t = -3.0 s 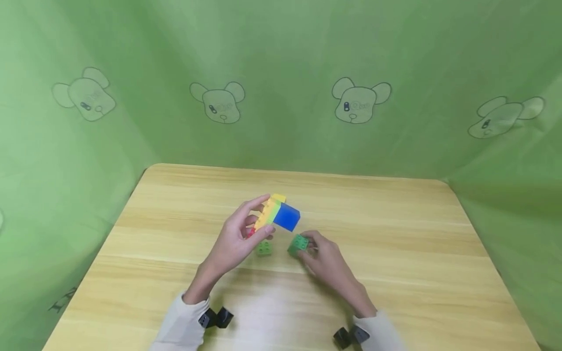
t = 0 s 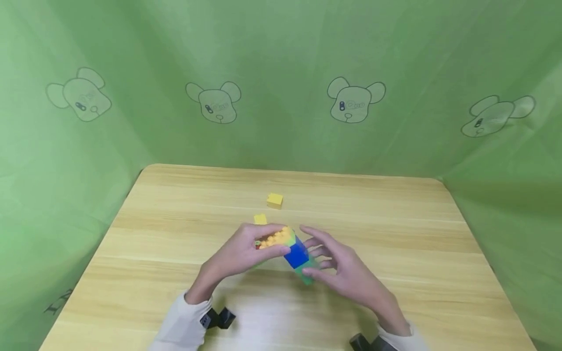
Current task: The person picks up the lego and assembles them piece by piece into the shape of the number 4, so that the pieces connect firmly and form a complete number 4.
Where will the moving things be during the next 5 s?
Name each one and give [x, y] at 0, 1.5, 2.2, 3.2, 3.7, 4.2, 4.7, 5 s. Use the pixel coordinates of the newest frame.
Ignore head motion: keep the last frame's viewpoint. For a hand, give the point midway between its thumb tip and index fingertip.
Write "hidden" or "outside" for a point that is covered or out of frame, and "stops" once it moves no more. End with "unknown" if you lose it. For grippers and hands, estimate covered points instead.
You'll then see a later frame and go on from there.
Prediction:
blue, lime, orange and red lego assembly: [288, 245] [308, 233] [303, 233] [274, 222] [260, 219] [245, 216] [242, 217] [249, 218]
tall green lego brick: [307, 271] [325, 265] [319, 275] [284, 262] [269, 258] [255, 253] [253, 253] [258, 254]
left hand: [304, 241] [307, 231] [301, 232] [285, 215] [272, 214] [256, 212] [255, 210] [260, 213]
right hand: [314, 247] [322, 233] [322, 252] [300, 239] [295, 241] [300, 218] [295, 209] [291, 203]

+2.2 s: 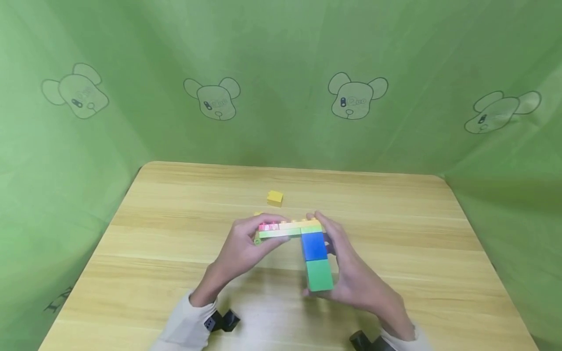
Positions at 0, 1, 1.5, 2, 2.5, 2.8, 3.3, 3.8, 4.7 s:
blue, lime, orange and red lego assembly: [303, 232] [274, 221] [259, 218] [244, 215] [242, 216] [248, 217] stops
tall green lego brick: [320, 275] [284, 262] [269, 257] [255, 252] [253, 252] [257, 253] [254, 257] [254, 256] [258, 248]
tall yellow lego brick: [275, 198] [275, 198] [275, 198] [275, 198] [275, 198] [275, 198] [274, 203] [274, 207] [289, 210]
left hand: [302, 231] [285, 214] [272, 213] [256, 211] [255, 209] [259, 211] [259, 213] [258, 212] [262, 210]
right hand: [322, 252] [301, 238] [295, 240] [300, 217] [295, 207] [291, 201] [283, 197] [289, 203] [303, 206]

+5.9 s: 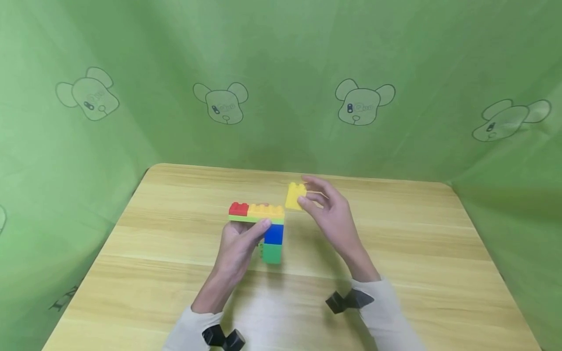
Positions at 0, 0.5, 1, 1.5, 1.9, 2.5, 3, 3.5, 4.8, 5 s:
blue, lime, orange and red lego assembly: [265, 219] [270, 222] [274, 227] [275, 228] [274, 228] [275, 229] [284, 233] [296, 231] [307, 229] [306, 228]
tall green lego brick: [272, 253] [273, 257] [273, 261] [271, 263] [272, 264] [272, 267] [285, 268] [301, 269] [312, 267] [311, 266]
tall yellow lego brick: [296, 196] [290, 203] [293, 209] [294, 212] [295, 212] [294, 216] [304, 216] [314, 213] [328, 210] [326, 209]
left hand: [281, 213] [287, 219] [291, 222] [292, 223] [293, 223] [293, 225] [299, 229] [275, 223] [281, 221] [280, 219]
right hand: [313, 189] [307, 197] [309, 208] [306, 216] [304, 220] [305, 221] [311, 219] [324, 216] [335, 214] [334, 214]

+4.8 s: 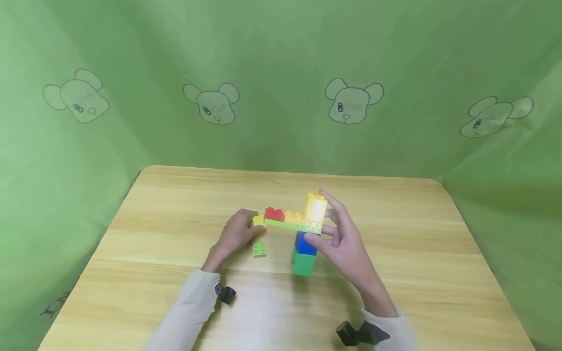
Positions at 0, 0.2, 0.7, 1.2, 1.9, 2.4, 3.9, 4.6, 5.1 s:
tall green lego brick: [304, 264] [303, 264] [303, 265] [303, 267] [308, 269] [310, 272] [309, 275] [307, 275] [299, 269]
tall yellow lego brick: [316, 209] [315, 208] [314, 209] [311, 210] [311, 209] [309, 210] [307, 212] [303, 212] [302, 209]
tall yellow lego brick: [258, 221] [257, 220] [261, 200] [267, 197] [273, 207] [271, 209] [269, 215] [265, 216] [263, 209]
left hand: [275, 220] [273, 218] [277, 198] [282, 191] [294, 214] [292, 216] [290, 221] [287, 221] [287, 214]

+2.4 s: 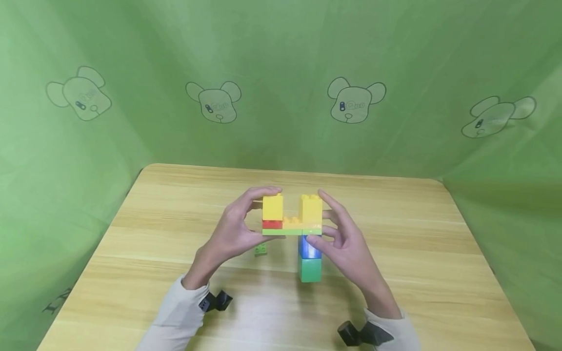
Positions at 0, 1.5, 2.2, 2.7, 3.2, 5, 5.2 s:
blue, lime, orange and red lego assembly: [299, 232] [298, 235] [295, 235] [291, 230] [281, 227] [267, 223] [267, 223]
tall green lego brick: [311, 270] [310, 274] [308, 274] [301, 267] [292, 263] [279, 260] [278, 261]
tall yellow lego brick: [311, 209] [309, 211] [305, 211] [304, 207] [293, 204] [278, 200] [278, 201]
tall yellow lego brick: [273, 208] [271, 213] [267, 214] [265, 207] [253, 205] [239, 202] [239, 202]
left hand: [293, 215] [292, 219] [289, 219] [288, 212] [284, 216] [271, 210] [272, 209]
right hand: [327, 214] [325, 217] [321, 217] [319, 213] [313, 210] [279, 255] [283, 252]

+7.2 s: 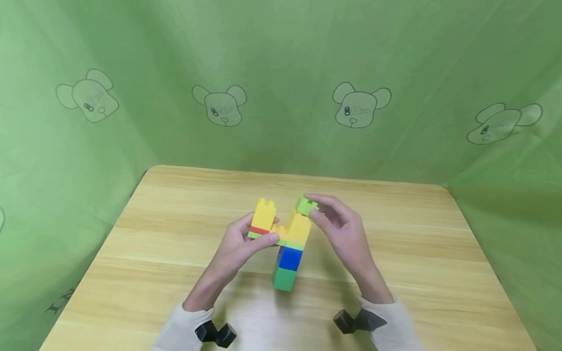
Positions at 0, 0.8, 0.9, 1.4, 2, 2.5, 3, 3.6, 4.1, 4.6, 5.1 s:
blue, lime, orange and red lego assembly: [282, 242] [281, 242] [282, 242] [287, 241] [290, 232] [291, 233] [296, 230] [298, 232] [300, 233] [300, 235] [300, 238]
tall green lego brick: [284, 279] [282, 280] [284, 280] [290, 277] [294, 271] [294, 273] [299, 269] [303, 271] [304, 273] stops
tall yellow lego brick: [299, 227] [301, 226] [301, 227] [305, 224] [308, 214] [308, 216] [315, 215] [318, 215] [320, 217] [320, 218] [317, 221]
tall yellow lego brick: [263, 214] [263, 215] [263, 215] [267, 213] [269, 204] [270, 205] [276, 202] [279, 203] [281, 205] [281, 207] [278, 213]
small lime green lego brick: [306, 207] [306, 208] [306, 208] [308, 206] [311, 195] [311, 196] [319, 194] [322, 196] [323, 198] [323, 199] [319, 202]
small brown lego brick: [252, 242] [252, 242] [252, 242] [252, 242] [252, 242] [252, 242] [252, 242] [253, 240] [252, 241] [258, 216] [270, 187]
left hand: [291, 225] [291, 224] [291, 225] [296, 225] [293, 218] [291, 219] [272, 226] [268, 242] [270, 241] [275, 214] [282, 185]
right hand: [321, 205] [312, 217] [313, 217] [316, 214] [322, 206] [322, 206] [329, 205] [332, 206] [333, 209] stops

